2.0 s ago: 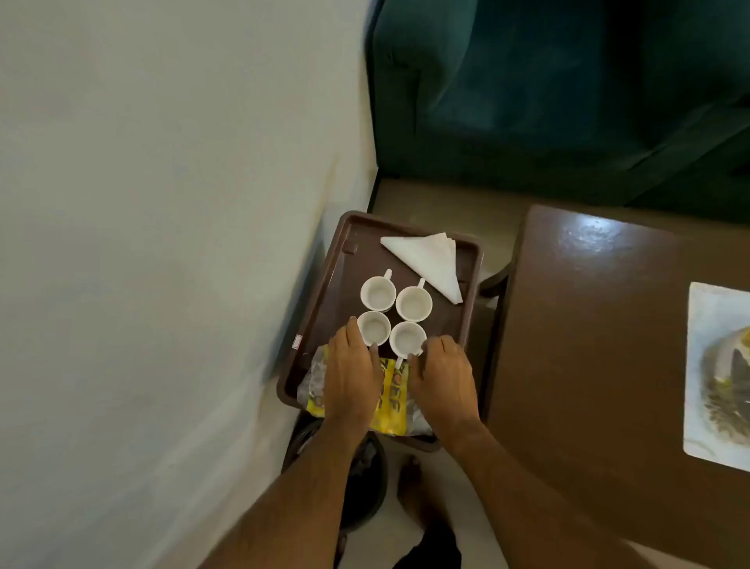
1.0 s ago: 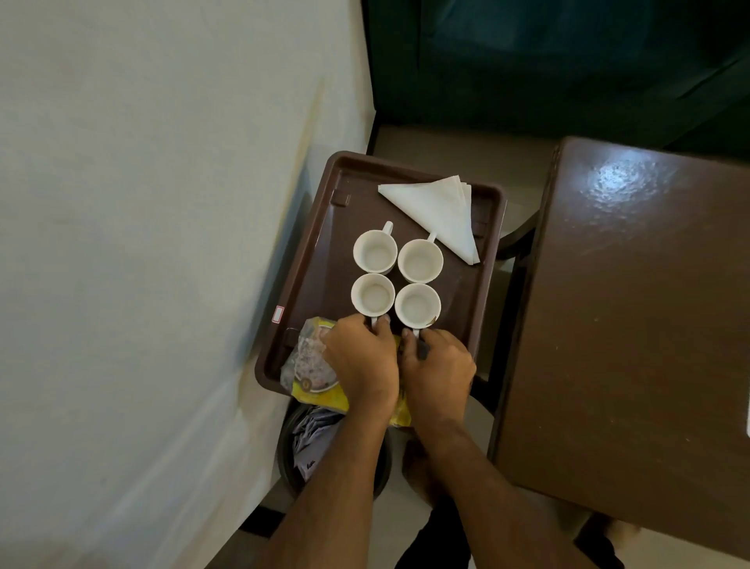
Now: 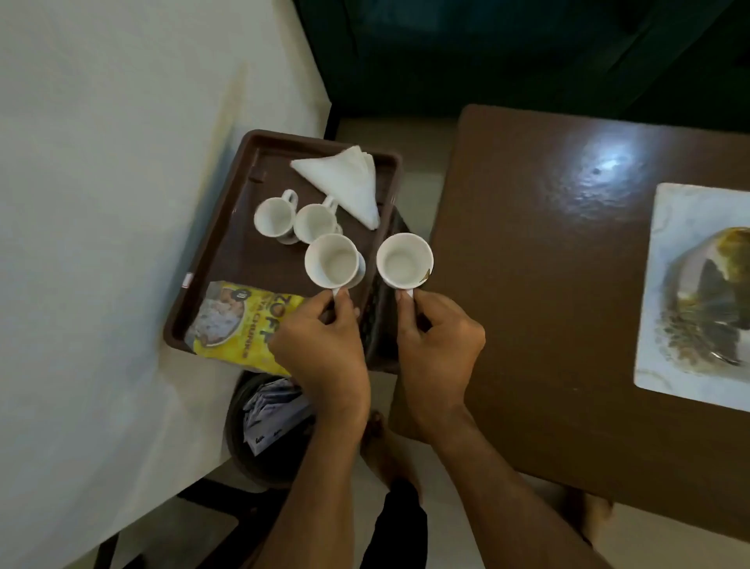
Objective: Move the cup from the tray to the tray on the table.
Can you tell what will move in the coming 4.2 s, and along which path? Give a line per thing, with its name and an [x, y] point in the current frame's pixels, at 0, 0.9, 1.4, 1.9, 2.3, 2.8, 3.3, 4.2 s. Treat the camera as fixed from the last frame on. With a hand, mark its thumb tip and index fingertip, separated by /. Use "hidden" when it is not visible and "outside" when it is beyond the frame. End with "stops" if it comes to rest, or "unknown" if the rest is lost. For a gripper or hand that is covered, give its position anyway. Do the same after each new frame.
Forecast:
white cup: [333, 260] outside outside outside outside stops
white cup: [404, 260] outside outside outside outside outside outside hidden
left hand: [337, 287]/[346, 294] outside outside outside outside outside outside [398, 268]/[370, 246]
right hand: [410, 295]/[406, 322] outside outside outside outside outside outside [459, 269]/[488, 245]

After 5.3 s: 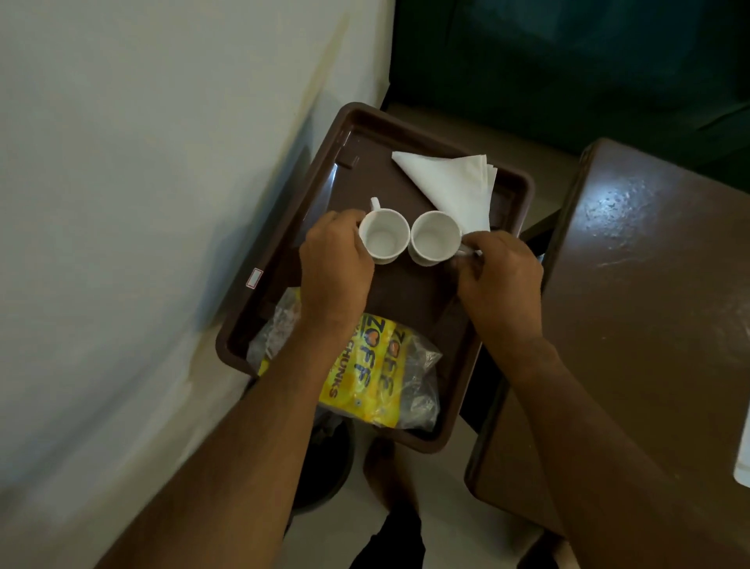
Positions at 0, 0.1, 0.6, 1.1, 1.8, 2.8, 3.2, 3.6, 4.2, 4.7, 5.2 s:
white cup: [383, 235] [387, 237] [393, 235] [396, 240] [499, 265] outside outside outside outside outside outside
white cup: [435, 237] [438, 239] [445, 238] [448, 241] [597, 279] outside outside outside outside outside outside
left hand: [358, 226]/[360, 211] [354, 241]/[359, 228] [386, 260]/[367, 227] [387, 261]/[381, 287] [491, 291]/[482, 301] outside outside outside outside outside outside
right hand: [465, 261]/[467, 250] [458, 268]/[467, 268] [443, 259]/[450, 274] [443, 265]/[440, 283] [568, 301]/[555, 311] outside outside outside outside outside outside

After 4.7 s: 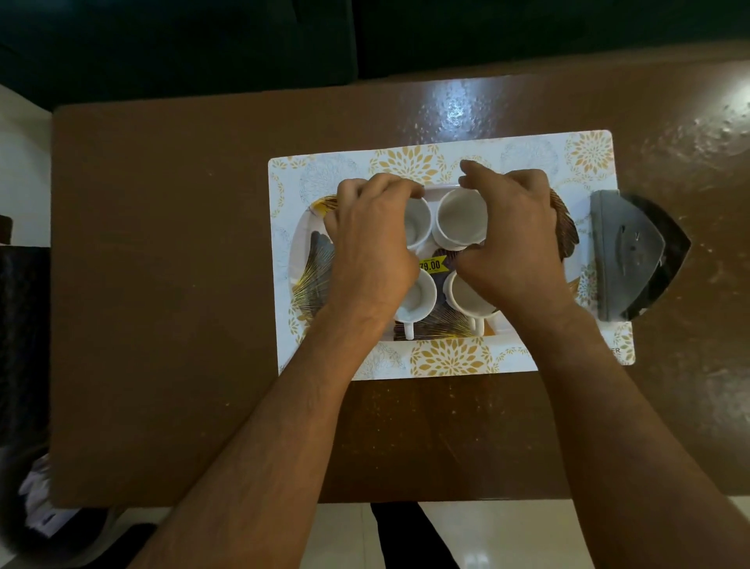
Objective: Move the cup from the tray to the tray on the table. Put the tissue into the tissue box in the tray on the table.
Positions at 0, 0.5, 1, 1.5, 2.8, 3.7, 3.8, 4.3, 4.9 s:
white cup: [418, 297] [418, 297] [418, 297] [418, 297] [409, 288] [366, 305] stops
left hand: [397, 246]/[418, 185] [429, 242]/[379, 188] [429, 241]/[384, 188] [424, 242]/[384, 185] [433, 306]/[391, 263] [291, 322]/[241, 276] [224, 331]/[172, 286] outside outside
right hand: [462, 248]/[470, 161] [437, 229]/[505, 163] [454, 240]/[497, 170] [454, 240]/[501, 175] [453, 297]/[498, 257] [323, 301]/[388, 246] [253, 311]/[313, 254] outside outside

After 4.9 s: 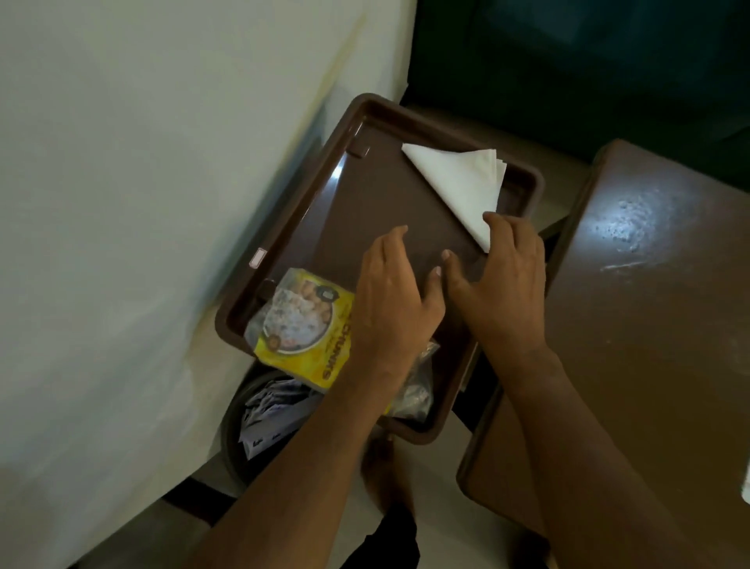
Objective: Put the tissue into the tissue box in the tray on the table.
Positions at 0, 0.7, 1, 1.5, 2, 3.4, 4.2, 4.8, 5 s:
folded white tissues: [464, 184] [466, 181] [447, 188] [428, 194] [438, 209] outside outside outside outside
left hand: [438, 264]/[403, 223] [440, 206]/[426, 198] [427, 191]/[431, 196] [421, 205]/[415, 191] [420, 211]/[419, 203] outside outside outside outside
right hand: [448, 253]/[489, 214] [480, 227]/[478, 219] [473, 225]/[470, 213] [466, 198]/[486, 191] [476, 213]/[492, 197] outside outside outside outside

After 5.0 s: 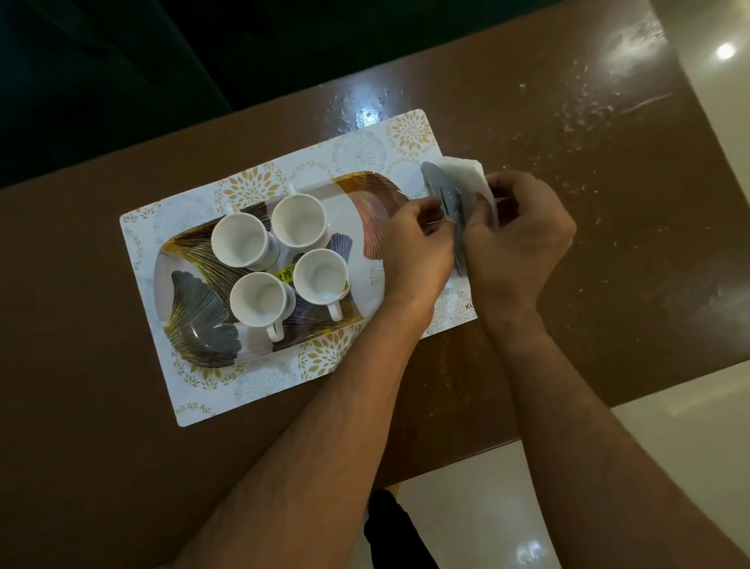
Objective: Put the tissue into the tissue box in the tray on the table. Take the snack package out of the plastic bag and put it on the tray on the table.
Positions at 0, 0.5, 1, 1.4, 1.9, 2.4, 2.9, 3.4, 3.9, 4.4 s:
folded white tissues: [468, 184] [465, 180] [463, 194] [410, 209] hidden hidden hidden hidden hidden hidden
left hand: [445, 216]/[436, 195] [451, 221]/[446, 205] [436, 212]/[433, 194] [280, 236]/[271, 202] outside outside outside outside outside outside
right hand: [486, 198]/[487, 184] [478, 196]/[483, 189] [473, 208]/[488, 196] [353, 248]/[369, 227] outside outside outside outside outside outside

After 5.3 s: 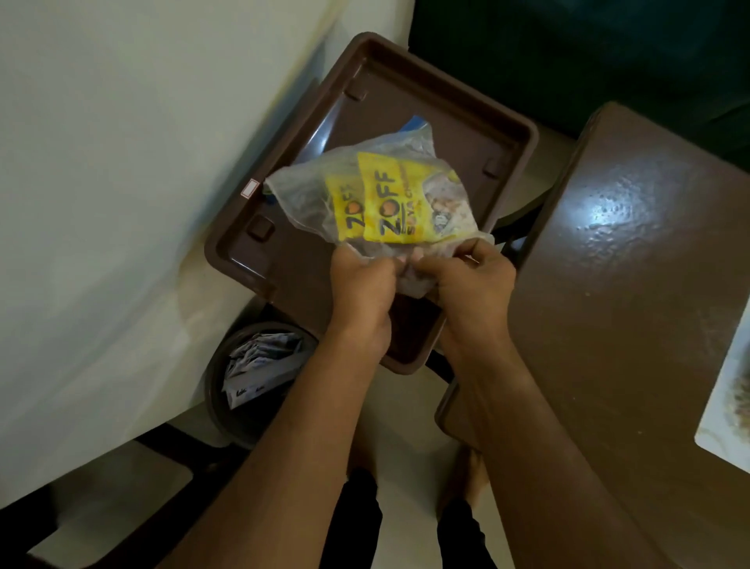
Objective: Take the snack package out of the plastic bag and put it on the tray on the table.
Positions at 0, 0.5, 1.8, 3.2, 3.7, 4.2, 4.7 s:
clear plastic zip bag: [377, 205] [402, 206] [428, 226] [429, 250] [410, 256] [436, 232] [423, 269]
yellow Zoff snack packet: [412, 201] [429, 202] [443, 199] [474, 188] stops
yellow Zoff snack packet: [348, 208] [358, 203] [399, 213] hidden hidden [432, 317] [432, 317]
left hand: [401, 265]/[391, 237] [421, 241]/[410, 224] [418, 219]/[412, 215] [372, 223]/[359, 207] [363, 268]/[316, 208] [359, 213]/[297, 196] [328, 265]/[343, 240]
right hand: [418, 257]/[435, 267] [447, 261]/[475, 243] [447, 262]/[463, 254] [478, 241]/[526, 189] [513, 244]/[523, 230] [535, 218]/[548, 205] [513, 261]/[500, 234]

